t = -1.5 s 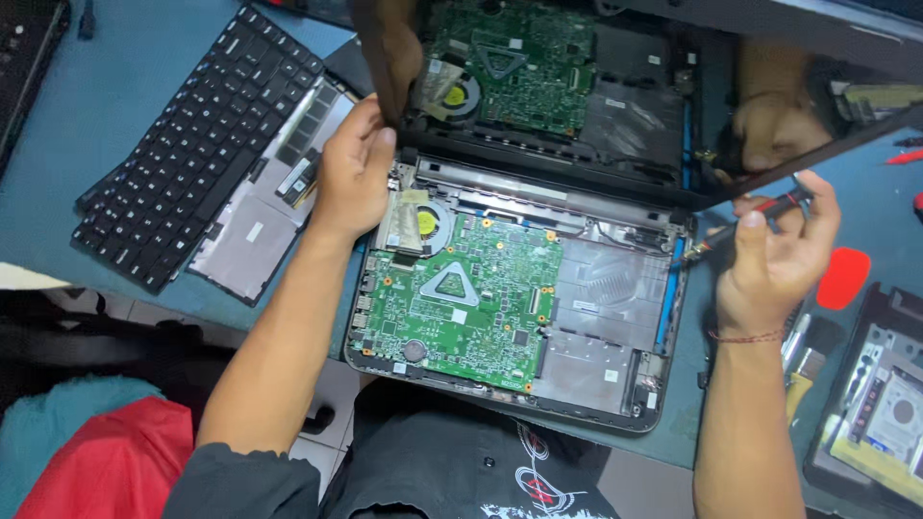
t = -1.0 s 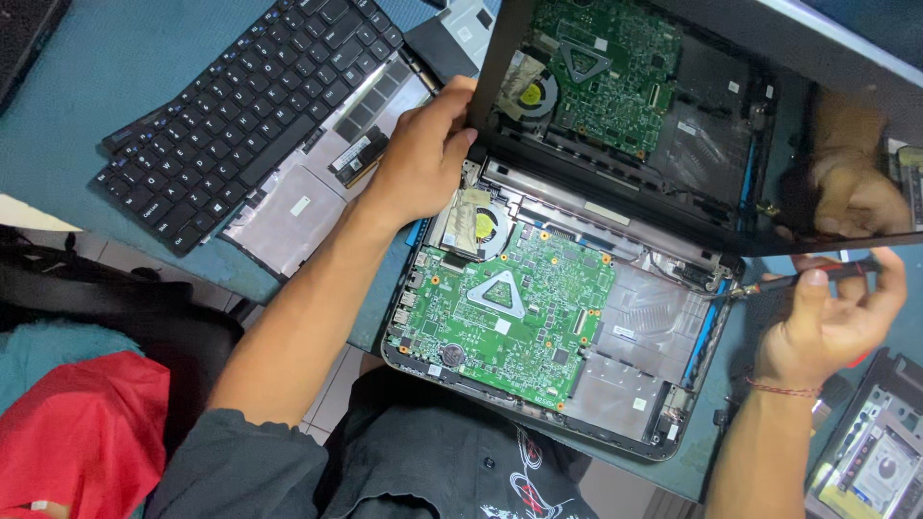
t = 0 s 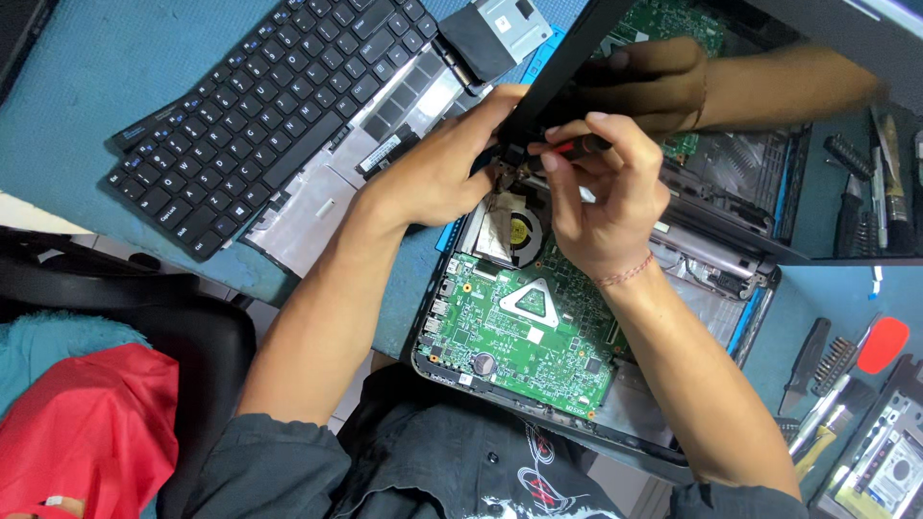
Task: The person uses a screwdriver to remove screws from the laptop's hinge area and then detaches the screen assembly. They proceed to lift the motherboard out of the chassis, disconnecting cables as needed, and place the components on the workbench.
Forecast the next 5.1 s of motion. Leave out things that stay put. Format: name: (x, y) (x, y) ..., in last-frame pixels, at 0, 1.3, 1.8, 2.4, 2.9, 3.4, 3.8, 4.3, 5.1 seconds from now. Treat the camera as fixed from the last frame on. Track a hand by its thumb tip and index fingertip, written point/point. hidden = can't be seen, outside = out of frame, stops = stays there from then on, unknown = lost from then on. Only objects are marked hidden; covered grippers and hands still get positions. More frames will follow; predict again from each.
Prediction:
black and red screwdriver: (567, 148) (518, 153) (521, 152) (522, 154) (526, 149) (525, 151) (518, 153) (525, 153) (532, 149)
Dell laptop screen assembly: (743, 123) (769, 114) (772, 115) (767, 118) (768, 120) (759, 119) (761, 121) (766, 122) (771, 122)
left hand: (497, 168)/(545, 103) (515, 168)/(543, 104) (514, 171)/(545, 109) (494, 173)/(541, 109) (502, 174)/(542, 106) (506, 169)/(543, 104) (481, 178)/(535, 106) (522, 163)/(544, 110) (502, 146)/(541, 113)
right hand: (554, 154)/(595, 123) (515, 169)/(531, 133) (535, 163)/(532, 125) (505, 165)/(532, 122) (536, 155)/(541, 110) (524, 145)/(537, 105) (518, 154)/(521, 116) (544, 154)/(535, 110) (540, 146)/(545, 107)

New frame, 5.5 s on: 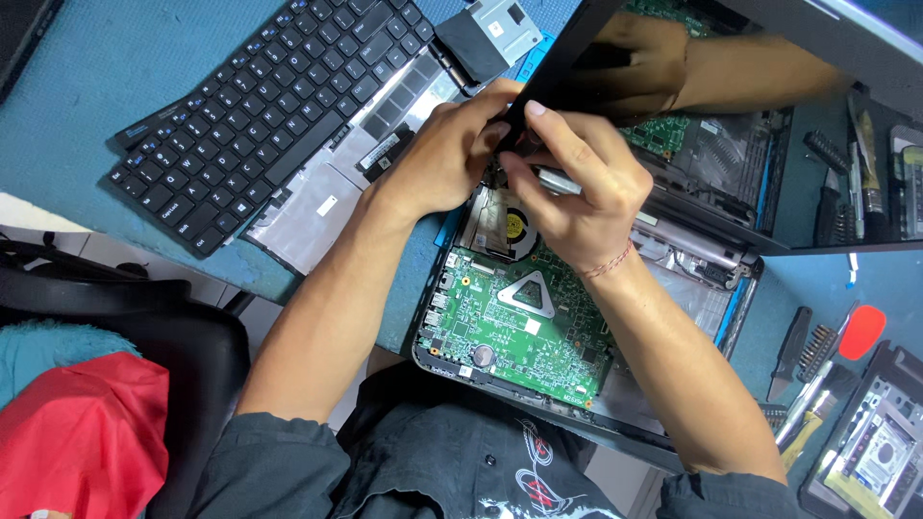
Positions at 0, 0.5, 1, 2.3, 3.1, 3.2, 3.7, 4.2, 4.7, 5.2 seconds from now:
black and red screwdriver: (522, 141) (562, 130) (694, 227) (685, 238) (669, 287) (668, 295) (658, 319) (600, 241) (558, 204) (552, 167)
Dell laptop screen assembly: (750, 110) (755, 111) (752, 117) (743, 123) (732, 126) (732, 128) (710, 112) (758, 117) (762, 113) (772, 102)
left hand: (500, 124)/(536, 108) (498, 129)/(535, 106) (514, 126)/(544, 107) (521, 126)/(550, 101) (524, 121)/(547, 95) (524, 121)/(546, 91) (510, 114)/(532, 92) (515, 122)/(541, 95) (512, 130)/(545, 100) (514, 124)/(506, 129)
right hand: (511, 148)/(534, 111) (554, 131)/(592, 93) (719, 217)/(767, 203) (708, 227)/(729, 226) (692, 294)/(704, 301) (690, 303)/(705, 314) (663, 336)/(677, 304) (598, 246)/(595, 229) (552, 218)/(543, 185) (543, 172)/(538, 148)

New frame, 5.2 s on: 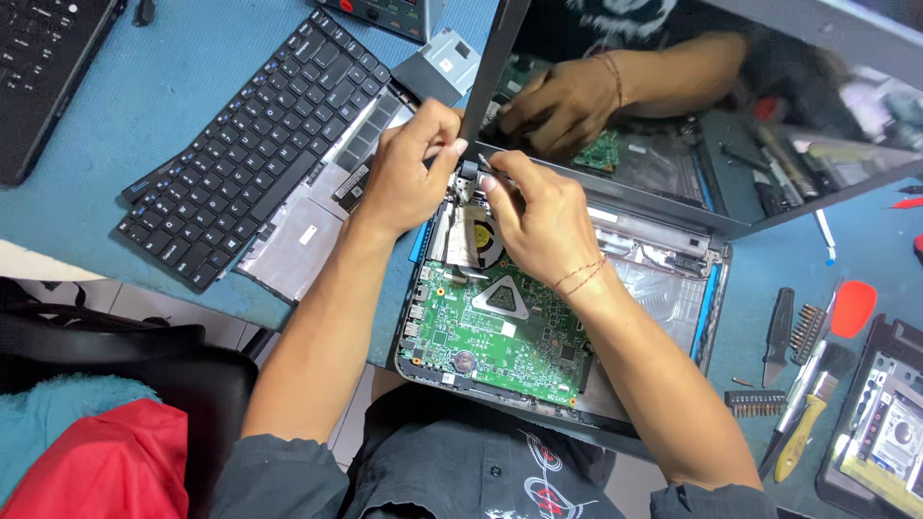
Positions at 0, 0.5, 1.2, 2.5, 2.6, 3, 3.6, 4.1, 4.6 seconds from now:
black and red screwdriver: (499, 176) (629, 211) (785, 252) (787, 244) (787, 246) (791, 244) (798, 245) (790, 249) (790, 251)
Dell laptop screen assembly: (678, 94) (693, 94) (651, 95) (653, 99) (656, 101) (645, 98) (646, 100) (655, 107) (665, 110)
left hand: (460, 141)/(451, 146) (465, 138)/(447, 157) (458, 133)/(429, 154) (452, 134)/(425, 157) (451, 135)/(421, 157) (448, 134)/(418, 159) (448, 131)/(418, 161) (461, 129)/(425, 163) (466, 133)/(437, 140)
right hand: (491, 181)/(485, 160) (549, 173)/(542, 169) (760, 233)/(771, 220) (768, 223)/(769, 216) (766, 223)/(766, 219) (771, 221)/(767, 221) (775, 219)/(772, 217) (774, 222)/(773, 220) (772, 226)/(778, 231)

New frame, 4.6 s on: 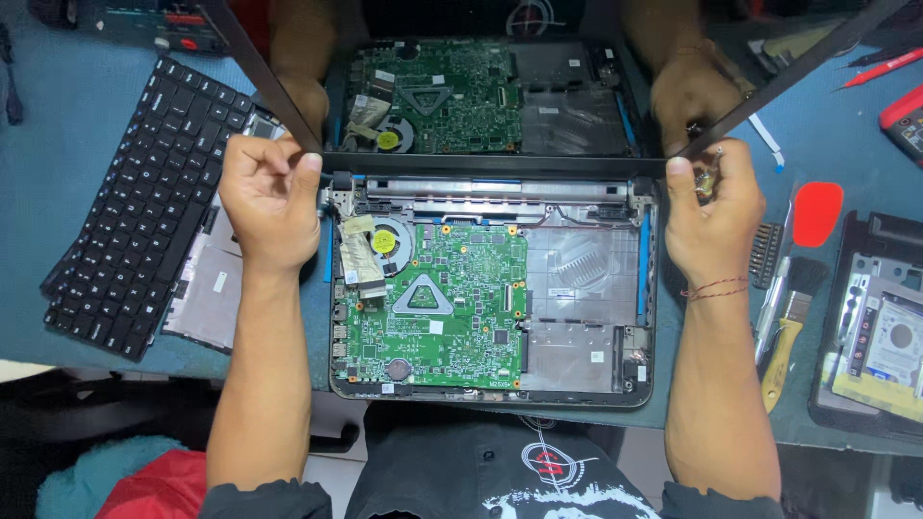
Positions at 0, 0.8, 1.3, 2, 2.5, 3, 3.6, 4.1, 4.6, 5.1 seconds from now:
black and red screwdriver: (705, 180) (706, 185) (708, 184) (707, 183) (705, 184) (712, 183) (705, 183) (707, 170) (701, 165) (694, 164)
Dell laptop screen assembly: (512, 69) (518, 71) (518, 71) (518, 71) (514, 69) (520, 21) (508, 36) (501, 40) (491, 30) (484, 53)
left hand: (311, 155)/(284, 170) (310, 157)/(284, 133) (311, 157)/(284, 133) (310, 157)/(281, 133) (309, 157)/(278, 134) (315, 160)/(288, 122) (322, 163)/(303, 121) (323, 152)/(305, 112) (311, 147)/(296, 107) (313, 128)/(310, 95)
right hand: (678, 158)/(690, 160) (678, 161)/(697, 161) (679, 160)/(697, 161) (679, 161)/(695, 161) (676, 160)/(695, 164) (689, 161)/(693, 151) (683, 164)/(681, 148) (681, 153)/(679, 137) (672, 149)/(670, 133) (669, 154)/(667, 139)

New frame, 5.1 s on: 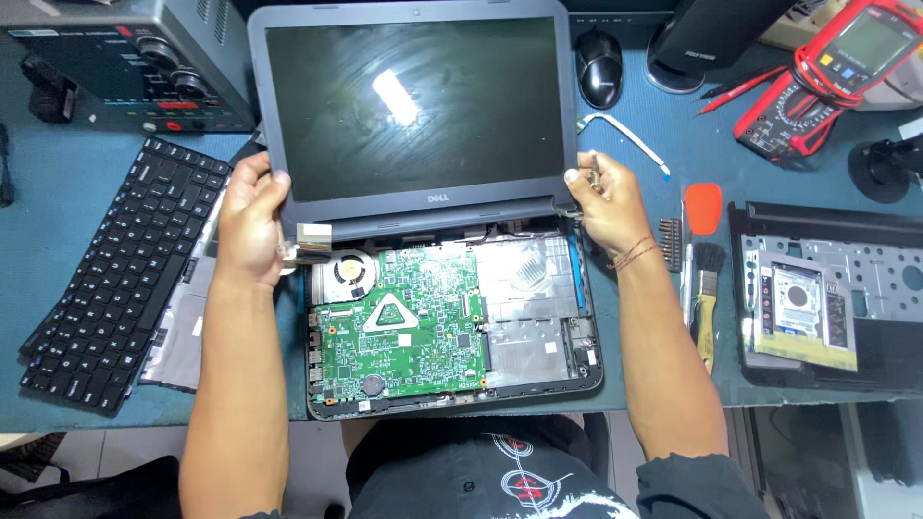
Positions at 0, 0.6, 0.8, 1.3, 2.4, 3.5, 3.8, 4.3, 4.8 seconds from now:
black and red screwdriver: (594, 177) (593, 184) (608, 279) stops
Dell laptop screen assembly: (418, 111) (410, 124) (407, 125) (405, 128) (398, 127) (407, 137) (406, 143) (407, 146) (408, 159)
left hand: (283, 179)/(279, 154) (275, 182)/(270, 175) (280, 181)/(282, 166) (276, 181)/(283, 166) (273, 186)/(282, 168) (261, 186)/(273, 167) (259, 189)/(270, 169) stops
right hand: (577, 175)/(574, 164) (565, 177)/(566, 165) (599, 168)/(591, 165) (612, 215)/(600, 218) (588, 196)/(582, 184) (588, 218)/(592, 223) (469, 290)/(480, 284) (467, 291)/(484, 294) (469, 285)/(474, 269)

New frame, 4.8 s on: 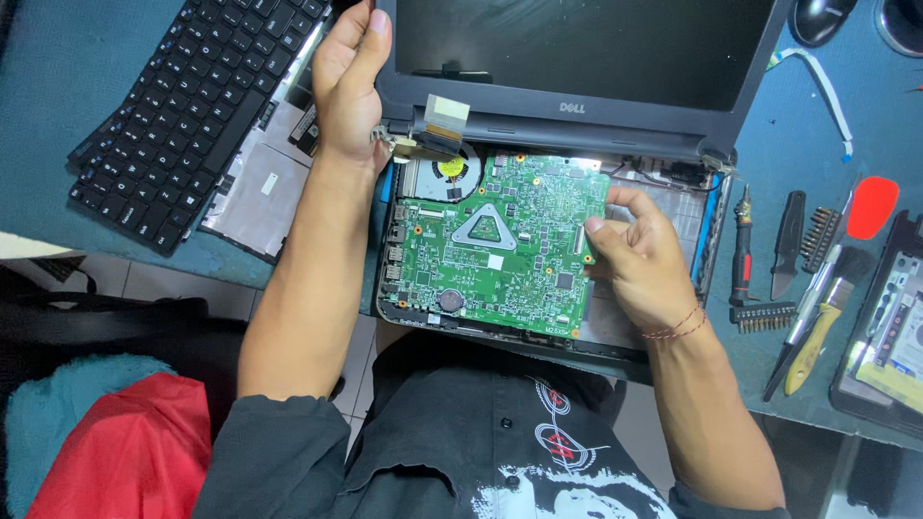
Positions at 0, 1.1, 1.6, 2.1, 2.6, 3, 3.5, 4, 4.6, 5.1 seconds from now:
Dell laptop screen assembly: (580, 36) (580, 13) (574, 28) (571, 2) outside outside outside outside outside (563, 19)
green motherboard with fan: (495, 241) (495, 302) (707, 273) (626, 287) (512, 271) (504, 266) stops
left hand: (380, 22)/outside (381, 17)/outside (381, 18)/outside (379, 15)/outside (387, 2)/outside (383, 2)/outside (383, 4)/outside (380, 8)/outside (390, 14)/(400, 3) (380, 54)/(378, 46)
right hand: (589, 220)/(594, 203) (598, 267)/(588, 245) (814, 274)/(822, 248) (740, 274)/(741, 247) (620, 266)/(620, 243) (608, 257)/(608, 236) (600, 247)/(616, 233) (593, 247)/(614, 232) (740, 92)/(752, 67) (717, 112)/(726, 90)

